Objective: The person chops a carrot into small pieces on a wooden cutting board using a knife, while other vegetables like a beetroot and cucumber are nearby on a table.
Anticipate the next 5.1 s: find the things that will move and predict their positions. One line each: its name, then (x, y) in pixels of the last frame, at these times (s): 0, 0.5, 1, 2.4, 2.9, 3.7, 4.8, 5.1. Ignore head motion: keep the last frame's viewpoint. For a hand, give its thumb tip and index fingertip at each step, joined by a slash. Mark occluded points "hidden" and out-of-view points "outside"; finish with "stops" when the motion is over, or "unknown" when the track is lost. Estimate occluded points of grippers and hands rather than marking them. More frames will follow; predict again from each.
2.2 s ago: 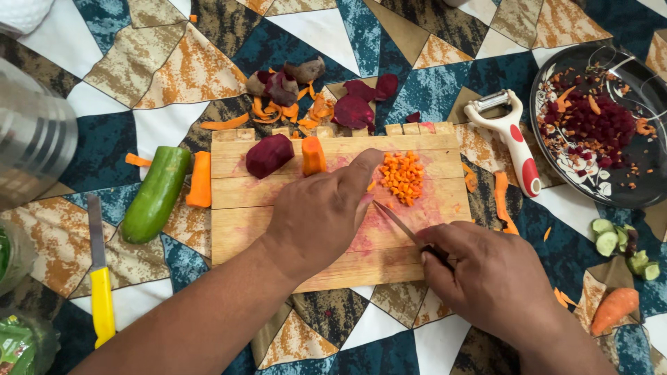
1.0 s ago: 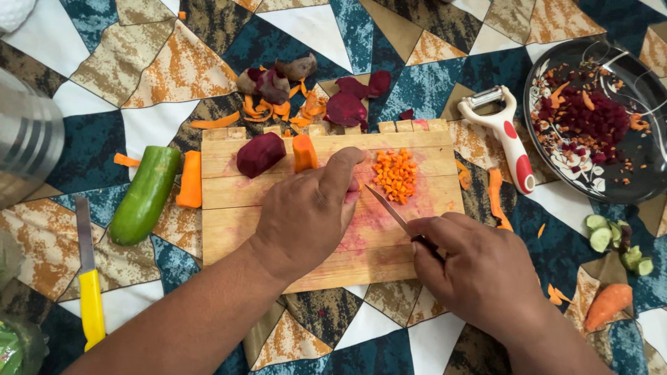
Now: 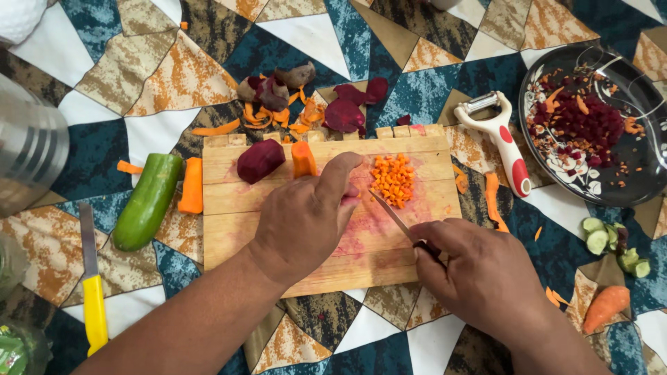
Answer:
black-handled paring knife: (412, 236) (402, 242) (415, 223) (404, 227) (407, 226) (409, 236) (415, 216) (411, 210)
peeled carrot chunk: (303, 159) (303, 159) (302, 162) (336, 196) (334, 195) (330, 180) (353, 217) (352, 207)
left hand: (356, 203)/(352, 157) (344, 208)/(357, 164) (287, 160)/(280, 127) (337, 215)/(334, 181) (338, 212)/(333, 178) (333, 198)/(332, 158) (354, 225)/(373, 185) (357, 232)/(365, 181)
right hand: (414, 255)/(414, 232) (414, 254)/(405, 232) (425, 236)/(421, 219) (413, 247)/(408, 217) (418, 247)/(412, 217) (419, 244)/(412, 227) (423, 226)/(420, 218) (418, 230)/(419, 219)

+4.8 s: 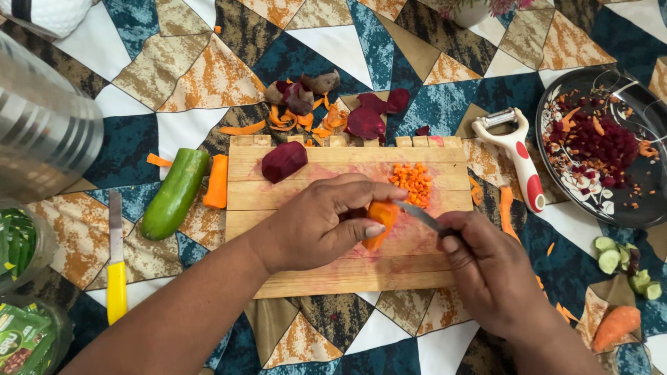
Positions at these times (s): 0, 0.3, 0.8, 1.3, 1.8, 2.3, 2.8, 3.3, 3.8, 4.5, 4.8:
black-handled paring knife: (438, 226) (434, 221) (434, 230) (417, 232) (417, 227) (415, 216) (408, 216) (395, 210) (419, 214) (405, 225) (398, 216)
peeled carrot chunk: (378, 223) (378, 213) (367, 202) (368, 198) (375, 196) (376, 197) (372, 196) (370, 194) (372, 198) (375, 202) (379, 206)
left hand: (379, 230)/(400, 193) (382, 237)/(392, 189) (386, 229)/(369, 186) (388, 223)/(364, 179) (380, 216)/(368, 184) (378, 214)/(371, 185) (374, 211)/(370, 186) (374, 206)/(369, 183) (371, 210)/(373, 182) (368, 216)/(374, 193) (378, 219)/(376, 200)
right hand: (445, 236)/(442, 228) (440, 240)/(441, 229) (436, 247)/(435, 215) (424, 254)/(420, 223) (430, 255)/(423, 214) (432, 260)/(415, 219) (428, 269)/(411, 220) (412, 251)/(398, 210) (431, 250)/(419, 211) (426, 279)/(407, 227) (413, 270)/(403, 221)

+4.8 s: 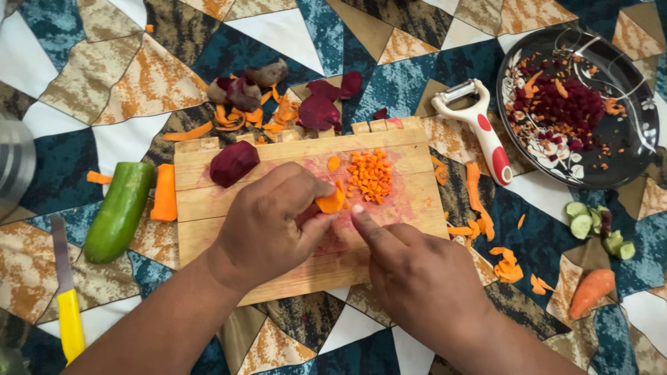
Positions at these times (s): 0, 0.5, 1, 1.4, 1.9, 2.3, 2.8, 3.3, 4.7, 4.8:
black-handled paring knife: (353, 208) (358, 213) (378, 215) (396, 207) (400, 203) (386, 208) (386, 219) (382, 211) (416, 184) (415, 186)
peeled carrot chunk: (329, 201) (330, 200) (321, 191) (309, 182) (314, 185) (346, 230) (359, 245) (360, 236) hidden hidden
thin carrot slice: (342, 191) (342, 191) (362, 181) stops
left hand: (331, 215)/(325, 195) (330, 213)/(326, 193) (314, 208)/(318, 179) (298, 185)/(314, 141) (300, 178)/(327, 148) (335, 220)/(366, 200) (348, 239)/(376, 225) (349, 230)/(368, 223) (359, 241)/(361, 196) (358, 234)/(355, 189)
right hand: (374, 263)/(358, 213) (381, 270)/(363, 213) (403, 255)/(381, 217) (406, 226)/(400, 195) (409, 221)/(398, 207) (357, 275)/(388, 206) (349, 292)/(386, 222) (349, 281)/(389, 221) (419, 197)/(420, 180) (417, 199)/(419, 182)

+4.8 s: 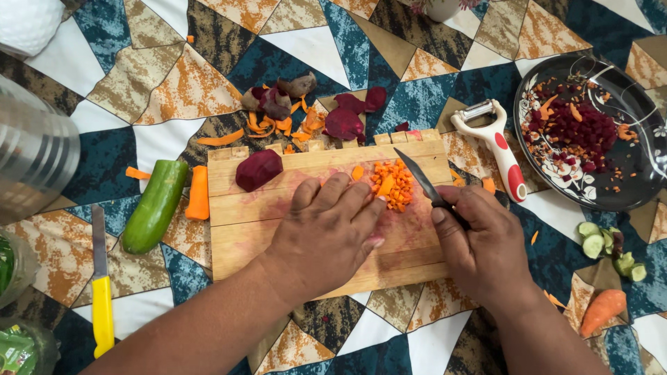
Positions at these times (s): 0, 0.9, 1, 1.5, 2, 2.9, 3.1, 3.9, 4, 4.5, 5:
black-handled paring knife: (436, 198) (437, 198) (434, 201) (411, 226) (418, 229) (391, 227) (396, 234) (396, 230) (387, 237) (426, 229) (405, 235)
thin carrot slice: (386, 186) (377, 181) (378, 180) (366, 188) (366, 199) (366, 198) (368, 198) (367, 198) (365, 200) (360, 201) hidden
left hand: (378, 241)/(376, 198) (357, 228)/(373, 197) (358, 223)/(372, 198) (358, 204)/(357, 201) (355, 221)/(357, 206) (352, 219)/(355, 204) (351, 218)/(353, 204) (354, 205)/(361, 175) (351, 207)/(356, 171) (353, 209)/(362, 172) (356, 211)/(365, 175)
right hand: (438, 211)/(440, 195) (440, 210)/(441, 196) (437, 211)/(439, 199) (423, 243)/(422, 230) (427, 245)/(425, 229) (406, 250)/(400, 234) (409, 254)/(404, 236) (400, 249)/(403, 238) (397, 252)/(397, 239) (437, 245)/(434, 230) (409, 252)/(411, 237)

